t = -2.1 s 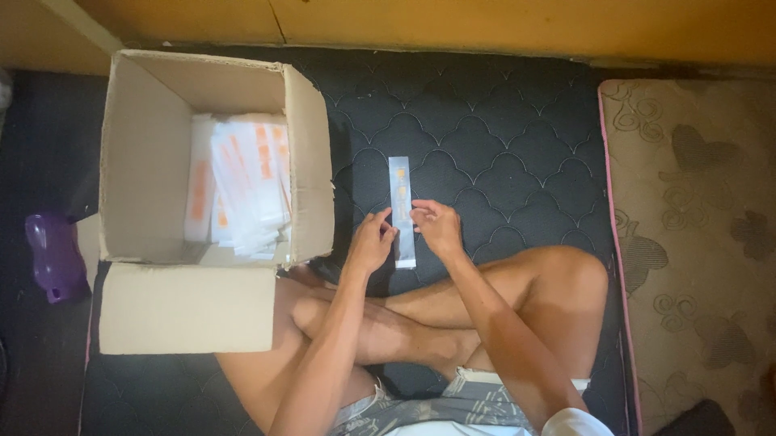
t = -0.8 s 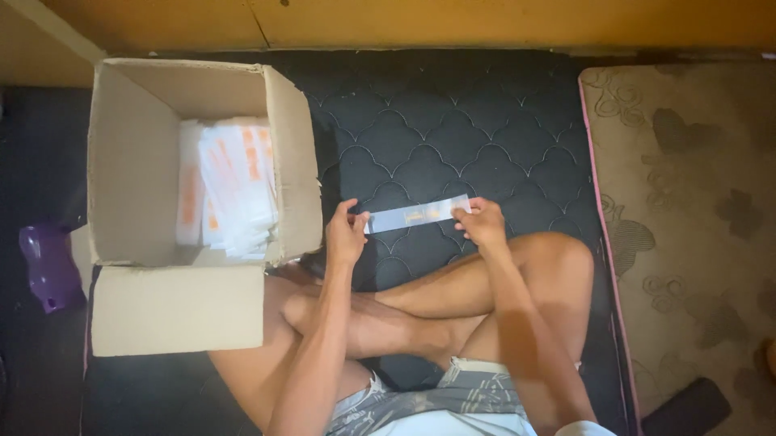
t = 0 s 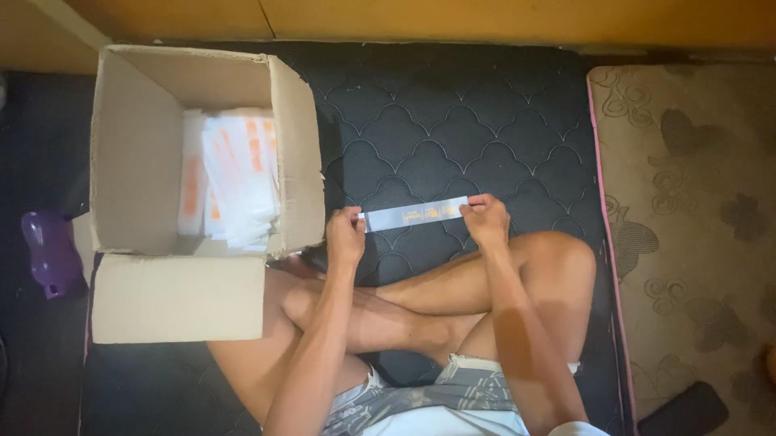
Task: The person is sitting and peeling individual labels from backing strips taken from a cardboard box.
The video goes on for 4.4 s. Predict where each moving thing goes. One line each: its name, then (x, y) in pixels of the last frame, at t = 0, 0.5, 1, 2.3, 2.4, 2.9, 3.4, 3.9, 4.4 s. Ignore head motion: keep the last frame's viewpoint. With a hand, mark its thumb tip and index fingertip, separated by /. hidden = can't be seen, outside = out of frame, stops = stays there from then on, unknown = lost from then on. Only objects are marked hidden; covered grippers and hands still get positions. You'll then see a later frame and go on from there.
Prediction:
translucent plastic strip with orange print: hidden hidden hidden (254, 168) (254, 163) (426, 204) (418, 212) (404, 204) (413, 220)
left hand: (358, 218)/(357, 209) (370, 235)/(358, 214) (230, 146)/(237, 136) (280, 203)/(280, 201) (268, 181)/(272, 184) (367, 233)/(375, 225) (364, 223)/(373, 220) (361, 211)/(362, 206) (408, 222)/(409, 217)
right hand: (464, 208)/(469, 203) (465, 211)/(471, 204) (266, 194)/(269, 145) (274, 226)/(270, 172) (272, 218)/(271, 169) (415, 194)/(400, 174) (454, 195)/(443, 183) (452, 191)/(453, 180) (427, 208)/(417, 225)

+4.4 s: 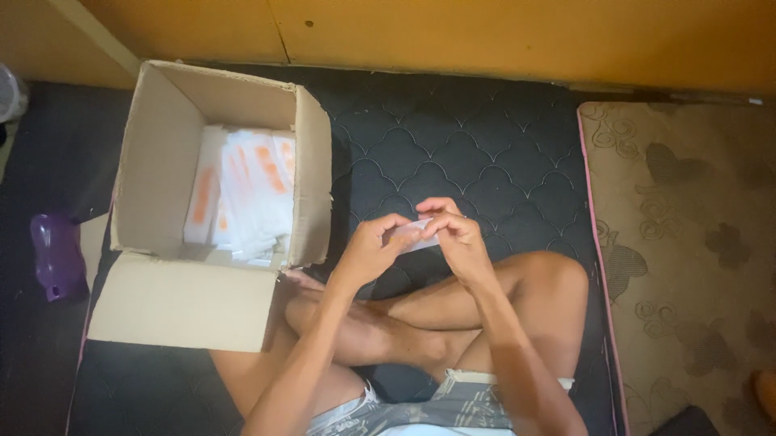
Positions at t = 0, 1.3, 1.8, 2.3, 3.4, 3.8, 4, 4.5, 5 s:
translucent plastic strip with orange print: (418, 234) (417, 225) (408, 216) (420, 222) (413, 221) (413, 218) (414, 219) (412, 218) (408, 215)
left hand: (414, 235)/(415, 231) (368, 223)/(371, 228) (365, 222)/(367, 228) (373, 223)/(373, 226) (352, 219)/(359, 218) (349, 218)/(356, 218) (350, 216)/(358, 216) (356, 219)/(355, 214) (351, 218)/(358, 220)
right hand: (432, 223)/(423, 238) (476, 215)/(467, 215) (461, 219)/(407, 231) (453, 212)/(447, 228) (451, 221)/(444, 224) (443, 218)/(436, 227) (451, 218)/(447, 222) (462, 219)/(454, 217) (448, 222)/(446, 224)

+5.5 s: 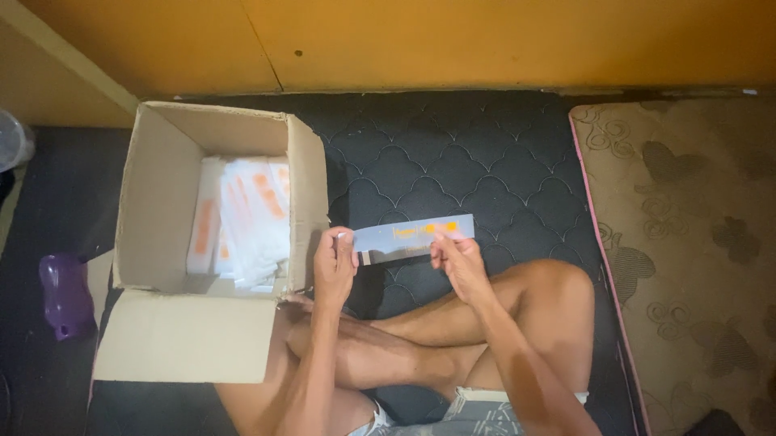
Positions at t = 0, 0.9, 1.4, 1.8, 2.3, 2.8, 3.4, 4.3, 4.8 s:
translucent plastic strip with orange print: (409, 234) (407, 231) (406, 231) (406, 231) (410, 235) (424, 236) (415, 235) stops
left hand: (345, 234)/(354, 236) (342, 233)/(350, 234) (342, 234)/(348, 233) (339, 234)/(347, 233) (370, 228)/(360, 205) (390, 257)/(391, 264) (371, 247)/(374, 242) (366, 242)/(375, 238) (363, 239)/(364, 240)
right hand: (437, 236)/(435, 240) (445, 226)/(445, 228) (453, 225)/(447, 226) (452, 225)/(447, 227) (461, 223)/(446, 229) (474, 218)/(460, 222) (469, 219)/(453, 223) (455, 223)/(451, 237) (459, 225)/(449, 223)

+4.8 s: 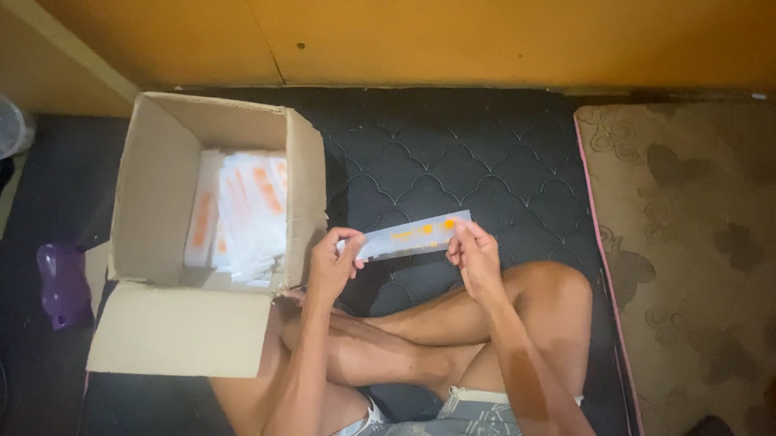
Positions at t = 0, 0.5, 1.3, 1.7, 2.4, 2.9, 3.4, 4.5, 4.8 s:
translucent plastic strip with orange print: (407, 235) (409, 234) (456, 246) (488, 249) (450, 240) (454, 235) (528, 247) (465, 237) (426, 233)
left hand: (361, 237)/(362, 238) (348, 234)/(361, 240) (401, 249)/(405, 246) (444, 244)/(449, 243) (390, 243)/(398, 241) (394, 236)/(403, 237) (478, 236)/(483, 238) (411, 229)/(419, 229) (364, 233)/(376, 233)
right hand: (458, 224)/(448, 222) (469, 226)/(456, 221) (527, 233)/(513, 233) (550, 237)/(535, 232) (490, 221)/(479, 224) (511, 217)/(494, 215) (601, 240)/(591, 230) (529, 220)/(524, 214) (490, 210)/(472, 202)

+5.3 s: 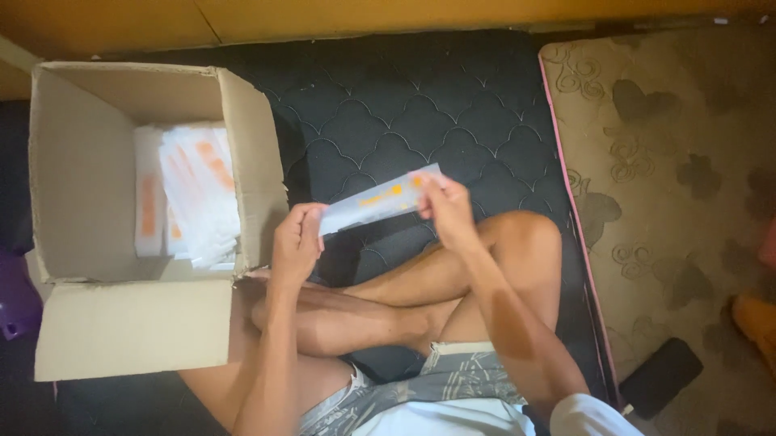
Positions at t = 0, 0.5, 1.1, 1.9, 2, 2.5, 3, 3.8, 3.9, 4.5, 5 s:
translucent plastic strip with orange print: (377, 200) (380, 203) (394, 204) (360, 189) (360, 184) (381, 200) (373, 199) stops
left hand: (312, 211)/(327, 210) (323, 210)/(328, 197) (371, 214)/(374, 220) (315, 205)/(326, 199) (310, 206)/(321, 198) (324, 206)/(329, 200) (318, 206)/(323, 205) (319, 212)/(315, 196) (319, 213)/(315, 197) (323, 214)/(323, 204) (315, 215)/(319, 207)
right hand: (424, 181)/(414, 180) (439, 179)/(425, 173) (445, 176)/(430, 169) (376, 202)/(393, 171) (383, 197)/(382, 182) (404, 186)/(396, 183) (426, 179)/(420, 175) (429, 177)/(421, 171) (429, 177)/(421, 170) (431, 178)/(422, 171) (433, 183)/(423, 176)

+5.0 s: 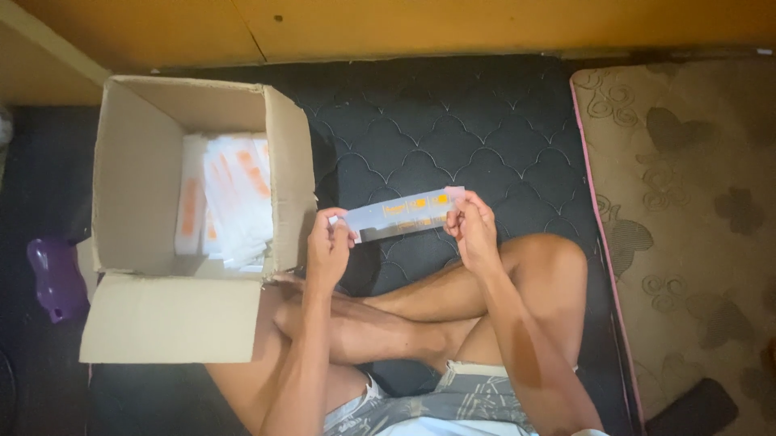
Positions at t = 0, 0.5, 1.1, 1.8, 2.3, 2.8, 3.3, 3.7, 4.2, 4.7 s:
translucent plastic strip with orange print: (398, 210) (396, 209) (395, 210) (397, 209) (398, 213) (392, 225) (383, 219) (408, 228) (414, 214) (399, 225)
left hand: (341, 224)/(345, 216) (339, 222)/(341, 214) (338, 223)/(341, 213) (342, 225)/(343, 213) (347, 227)/(350, 222) (368, 218)/(375, 223) (383, 209)/(395, 215) (374, 247)/(381, 250) (359, 227)/(370, 230) (346, 233)/(354, 236)
right hand: (457, 199)/(448, 192) (460, 200)/(449, 192) (460, 199)/(449, 191) (450, 206)/(455, 185) (451, 200)/(454, 197) (402, 217)/(391, 196) (395, 203)/(399, 192) (455, 187)/(445, 186) (389, 233)/(381, 215) (456, 199)/(442, 192)

